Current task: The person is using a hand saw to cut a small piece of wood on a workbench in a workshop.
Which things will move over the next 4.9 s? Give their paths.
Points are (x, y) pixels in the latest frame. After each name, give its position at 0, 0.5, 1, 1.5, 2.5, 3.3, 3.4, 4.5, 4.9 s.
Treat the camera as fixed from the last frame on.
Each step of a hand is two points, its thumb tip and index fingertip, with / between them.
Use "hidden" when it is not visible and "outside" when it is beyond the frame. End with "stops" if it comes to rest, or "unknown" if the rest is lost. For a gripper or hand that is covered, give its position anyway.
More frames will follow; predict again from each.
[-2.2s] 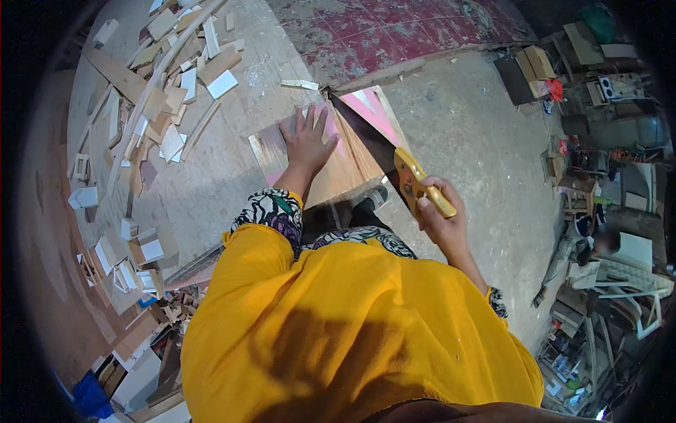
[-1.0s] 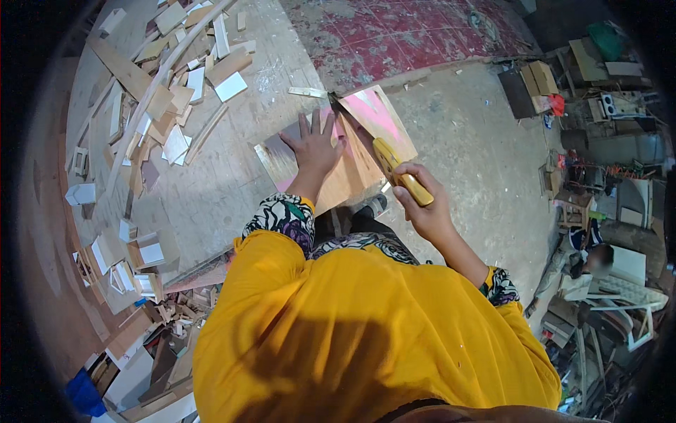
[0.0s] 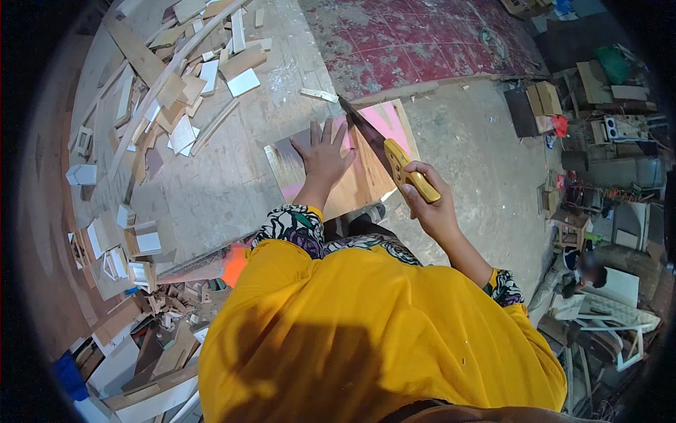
hand saw with yellow handle: (389, 151) (377, 182) (410, 179) (408, 172) (390, 179) (379, 199) stops
left hand: (352, 151)/(342, 123) (347, 154)/(339, 126) (351, 149)/(341, 122) (353, 154)/(345, 126) (351, 157)/(343, 129) (345, 154)/(336, 125) (343, 151)/(337, 125) (331, 140)/(331, 118) (335, 138)/(330, 116)
right hand: (405, 186)/(407, 170) (387, 228)/(389, 216) (428, 222)/(431, 206) (425, 213)/(428, 196) (404, 226)/(406, 215) (385, 246)/(387, 237) (382, 246)/(385, 237) (385, 252)/(387, 243) (390, 253)/(393, 245)

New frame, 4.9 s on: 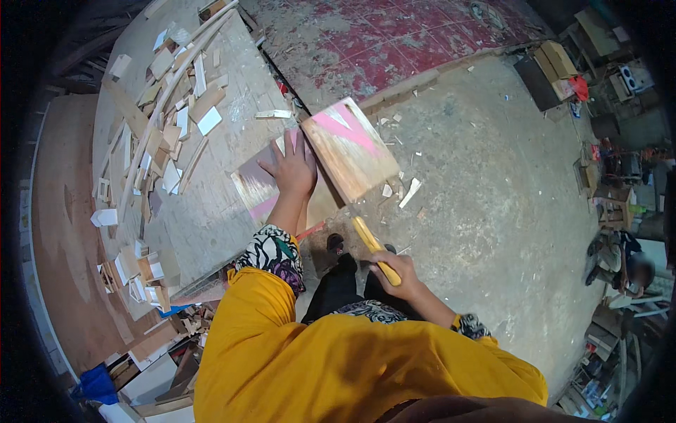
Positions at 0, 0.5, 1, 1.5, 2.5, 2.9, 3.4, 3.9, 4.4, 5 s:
hand saw with yellow handle: (351, 210) (333, 180) (335, 185) (337, 207) (325, 202) (333, 213) (340, 152) (243, 106) (235, 99) (235, 99)
plywood piece with pink V mark: (351, 148) (351, 148) (351, 148) (351, 148) (351, 148) (351, 148) (351, 148) (351, 148) (332, 180) (330, 180)
plywood piece with gray patch and pink stripes: (284, 183) (283, 179) (280, 180) (280, 189) (280, 193) (281, 194) (276, 203) (270, 214) stops
left hand: (307, 152)/(298, 132) (308, 153)/(298, 132) (307, 154)/(297, 132) (306, 164)/(297, 142) (310, 168)/(301, 146) (309, 170)/(300, 147) (307, 174)/(295, 151) (303, 191)/(292, 173) (305, 188)/(290, 163) (299, 189)/(285, 165)
right hand: (373, 268)/(372, 259) (356, 238)/(354, 228) (358, 242)/(357, 233) (360, 262)/(359, 253) (349, 257)/(345, 247) (354, 263)/(351, 254) (363, 207)/(365, 190) (276, 151)/(257, 142) (337, 150)/(354, 129) (343, 154)/(344, 146)

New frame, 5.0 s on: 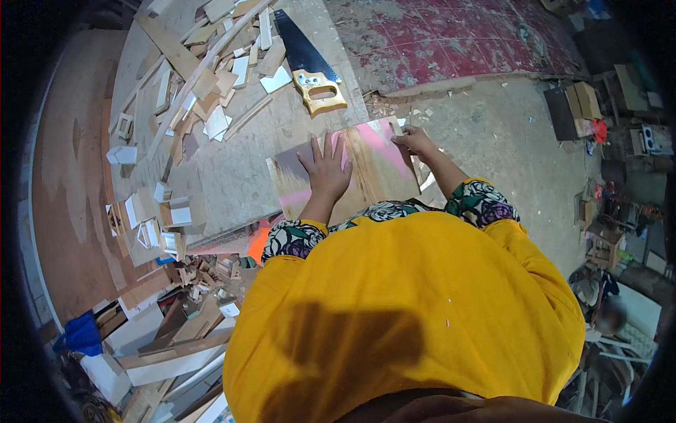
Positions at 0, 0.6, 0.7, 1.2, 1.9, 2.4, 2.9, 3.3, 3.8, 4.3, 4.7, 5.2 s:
plywood piece with pink V mark: (383, 161) (398, 118) (399, 114) (387, 96) (328, 97) (282, 100) (240, 130) (211, 126) (231, 159) (250, 169) (274, 160) (265, 165)
plywood piece with gray patch and pink stripes: (314, 180) (332, 167) (333, 163) (308, 169) (237, 144) (219, 142) stops
left hand: (347, 161)/(338, 137) (328, 120)/(325, 113) (329, 118)/(326, 113) (303, 116)/(299, 112) (234, 85)/(219, 76) (280, 108)/(301, 107) (249, 133)/(259, 128) (237, 149)/(240, 139) (245, 168)/(237, 158) (256, 173)/(252, 168) (265, 163)/(264, 159) (253, 166)/(252, 160)
right hand: (391, 139)/(391, 131) (385, 92)/(375, 86) (382, 91)/(372, 87) (375, 70)/(369, 64) (360, 74)/(357, 74) (334, 77)/(330, 73) (313, 87)/(315, 84) (304, 108)/(303, 106) (278, 128)/(266, 112) (274, 125)/(267, 121) (289, 102)/(293, 109) (316, 94)/(327, 97)

